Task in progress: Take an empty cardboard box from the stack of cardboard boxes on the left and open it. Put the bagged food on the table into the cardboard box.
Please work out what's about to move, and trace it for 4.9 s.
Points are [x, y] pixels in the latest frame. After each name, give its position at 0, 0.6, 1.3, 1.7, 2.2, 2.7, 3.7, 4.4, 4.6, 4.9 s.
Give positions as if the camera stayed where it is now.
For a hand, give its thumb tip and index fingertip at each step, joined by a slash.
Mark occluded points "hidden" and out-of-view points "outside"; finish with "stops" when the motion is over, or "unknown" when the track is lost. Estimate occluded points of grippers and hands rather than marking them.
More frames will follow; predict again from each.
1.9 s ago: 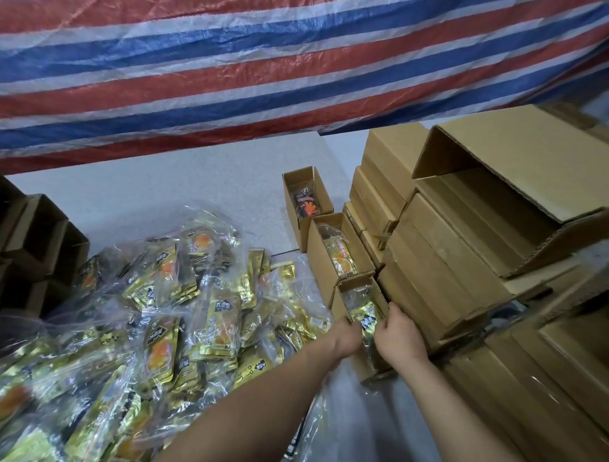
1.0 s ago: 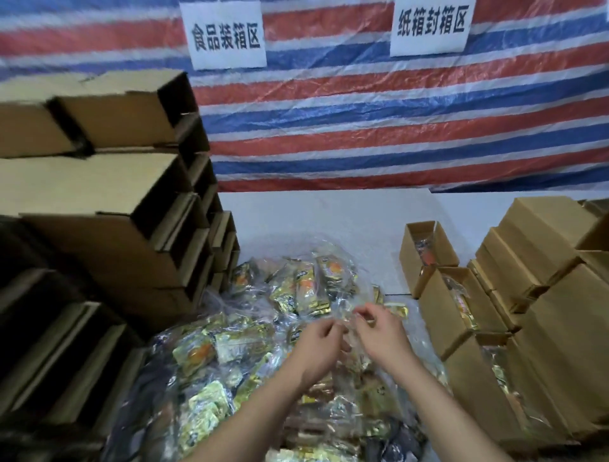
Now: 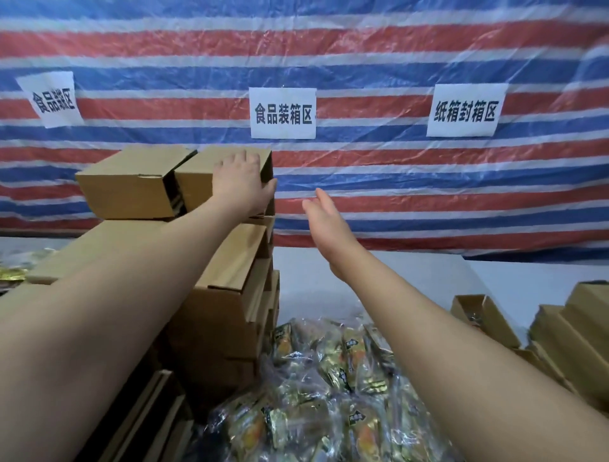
small brown cardboard box: [225, 179] [230, 178] [367, 245] [389, 434] outside outside outside outside stops
clear bag of gold snack packets: outside outside outside outside outside outside outside outside [324, 398] [405, 411]
left hand: [275, 178]/[251, 159] [253, 164]/[255, 162] [333, 176]/[351, 176] [340, 361]/[353, 360] outside outside outside outside/[279, 453] [341, 422]/[311, 395] [413, 426]/[397, 388]
right hand: [305, 197]/[316, 184] [323, 186]/[328, 174] [403, 199]/[392, 193] [422, 373]/[413, 371] outside outside outside outside/[383, 458] [370, 450]/[370, 417] [395, 419]/[378, 393]

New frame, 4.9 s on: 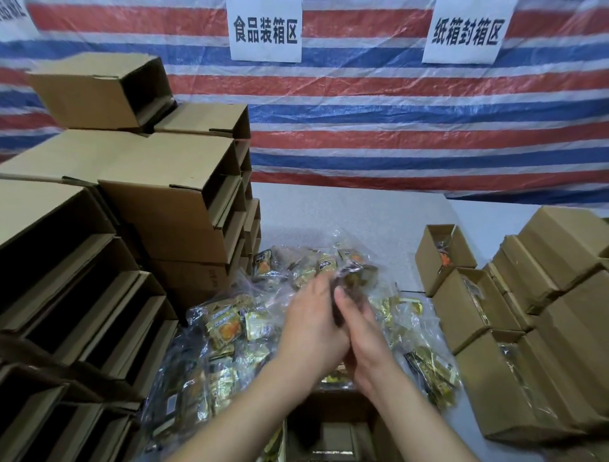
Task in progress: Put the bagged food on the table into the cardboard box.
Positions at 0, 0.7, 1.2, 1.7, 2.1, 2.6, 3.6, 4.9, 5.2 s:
small brown cardboard box: [341, 431] [341, 431] [339, 448] [338, 441] [339, 446] [340, 446] [346, 439] [353, 422] [353, 422]
clear bag of gold snack packets: [344, 291] [381, 332] [319, 423] [320, 434] [318, 444] [323, 444] [338, 442] stops
clear bag of gold and orange snack packets: [325, 333] [325, 333] [325, 333] [325, 333] [325, 333] [325, 333] [325, 333] [328, 322] [322, 287]
left hand: [351, 303]/[342, 277] [299, 365]/[297, 356] [295, 390]/[305, 392] [295, 389]/[302, 388] [299, 391]/[305, 405] [301, 391]/[309, 398] [306, 393]/[307, 384] [342, 340]/[320, 324] [340, 300]/[317, 286]
right hand: [332, 293]/[327, 283] [367, 325]/[366, 310] [311, 440]/[294, 397] [325, 454]/[322, 418] [317, 452]/[319, 428] [309, 432]/[322, 444] [325, 312]/[337, 302] [365, 335]/[370, 327] [348, 288]/[348, 295]

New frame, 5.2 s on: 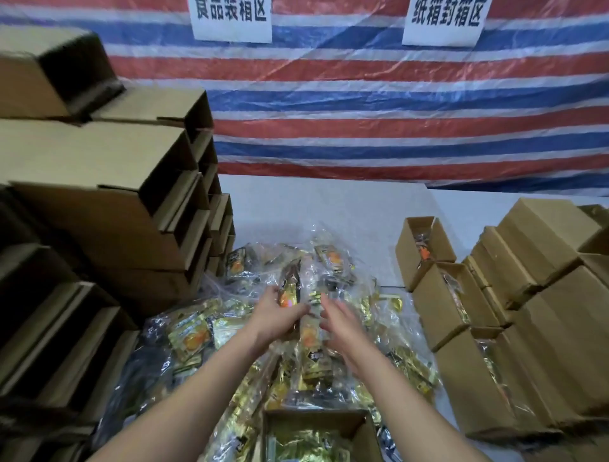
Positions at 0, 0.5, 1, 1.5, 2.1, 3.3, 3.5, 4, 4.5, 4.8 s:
small brown cardboard box: [319, 438] [319, 438] [319, 438] outside outside outside outside [323, 461] outside [371, 429]
clear bag of gold and orange snack packets: [289, 291] [303, 281] [350, 329] [295, 423] [309, 452] [303, 453] [299, 453] [324, 453] [327, 458] [367, 417]
left hand: [309, 304]/[286, 288] [320, 309]/[298, 256] [283, 371]/[283, 344] [268, 397]/[278, 396] [278, 403]/[290, 411] [277, 399]/[288, 404] [277, 399]/[288, 401] [278, 397]/[284, 398] [290, 386]/[296, 402] [319, 338]/[324, 334]
right hand: [316, 292]/[318, 298] [297, 268]/[277, 275] [336, 323]/[328, 308] [300, 455]/[312, 461] outside/[296, 423] [311, 444]/[309, 455] [299, 444]/[294, 451] [321, 415]/[315, 383] [332, 408]/[330, 416] [383, 376]/[389, 393]

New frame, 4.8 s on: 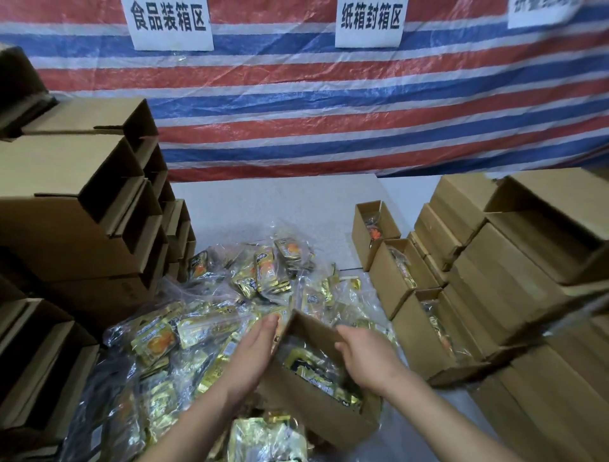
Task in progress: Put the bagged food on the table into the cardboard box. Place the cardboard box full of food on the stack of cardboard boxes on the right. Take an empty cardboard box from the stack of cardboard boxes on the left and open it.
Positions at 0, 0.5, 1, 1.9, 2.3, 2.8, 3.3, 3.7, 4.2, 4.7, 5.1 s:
small brown cardboard box: [321, 379] [392, 376] outside [479, 424] [476, 408] stops
small brown cardboard box: [17, 91] [17, 91] [17, 91] [17, 91] [17, 91] [17, 91] [17, 91] outside outside outside [134, 13]
clear bag of gold and orange snack packets: [322, 374] [393, 376] [455, 457] [474, 407] [485, 412] stops
left hand: [272, 312]/[281, 312] [396, 368]/[363, 347] [462, 440]/[451, 434] [480, 405]/[453, 405] [356, 344]/[363, 353] [224, 331]/[233, 338] [129, 189]/[143, 192] outside outside outside outside
right hand: [337, 340]/[342, 353] [423, 357]/[419, 356] [497, 445]/[490, 443] [507, 396]/[510, 393] [400, 330]/[399, 329] [267, 323]/[265, 325] [174, 219]/[174, 207] [60, 120]/[85, 80] [58, 93]/[82, 56] [73, 29]/outside outside

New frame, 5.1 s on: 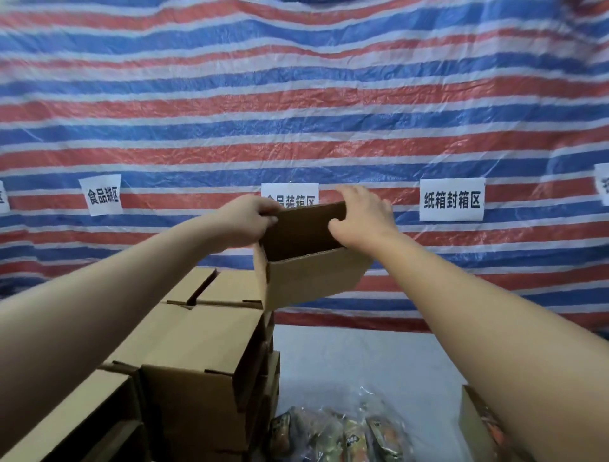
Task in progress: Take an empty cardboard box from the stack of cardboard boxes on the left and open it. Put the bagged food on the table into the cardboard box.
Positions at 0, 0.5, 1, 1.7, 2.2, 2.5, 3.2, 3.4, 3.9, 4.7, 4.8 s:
small brown cardboard box: [312, 255] [378, 428] outside outside outside outside outside outside outside outside outside
left hand: [273, 214]/[286, 209] [340, 361]/[353, 367] outside outside outside outside outside outside/[315, 461] outside outside outside
right hand: [332, 219]/[338, 188] [403, 379]/[415, 391] outside outside outside outside outside outside outside outside outside

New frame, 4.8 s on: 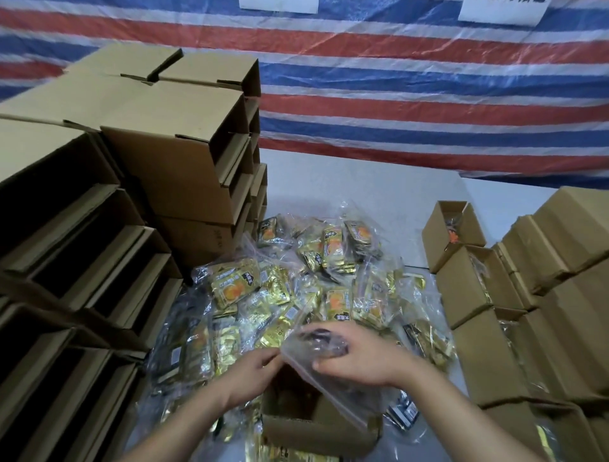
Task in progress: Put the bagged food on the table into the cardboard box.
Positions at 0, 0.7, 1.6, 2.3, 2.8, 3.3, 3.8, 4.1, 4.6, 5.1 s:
small brown cardboard box: [320, 408] [317, 409] [320, 404] [322, 393] [322, 393] [322, 393] [322, 393] [322, 393] [322, 393] [320, 409]
clear bag of gold and black snack packets: [325, 360] [308, 408] [317, 403] stops
clear bag of gold and orange snack packets: [233, 284] [233, 284] [233, 284] [233, 284] [237, 276] [246, 271] [318, 227] [363, 241] [391, 257] [337, 332]
left hand: [288, 355]/[296, 364] [289, 351]/[290, 373] [289, 352]/[297, 366] [268, 301]/[268, 297] [244, 285]/[214, 263] [240, 290]/[232, 281] [314, 249]/[297, 248] [369, 265]/[348, 243] [319, 262]/[327, 271] [293, 351]/[299, 360]
right hand: [311, 363]/[292, 331] [291, 422]/[294, 394] [308, 369]/[305, 384] [326, 335]/[336, 356] [329, 323]/[333, 339] [322, 321]/[326, 336] [334, 239]/[320, 249] [360, 223]/[338, 233] [385, 245]/[363, 246] [321, 341]/[313, 309]

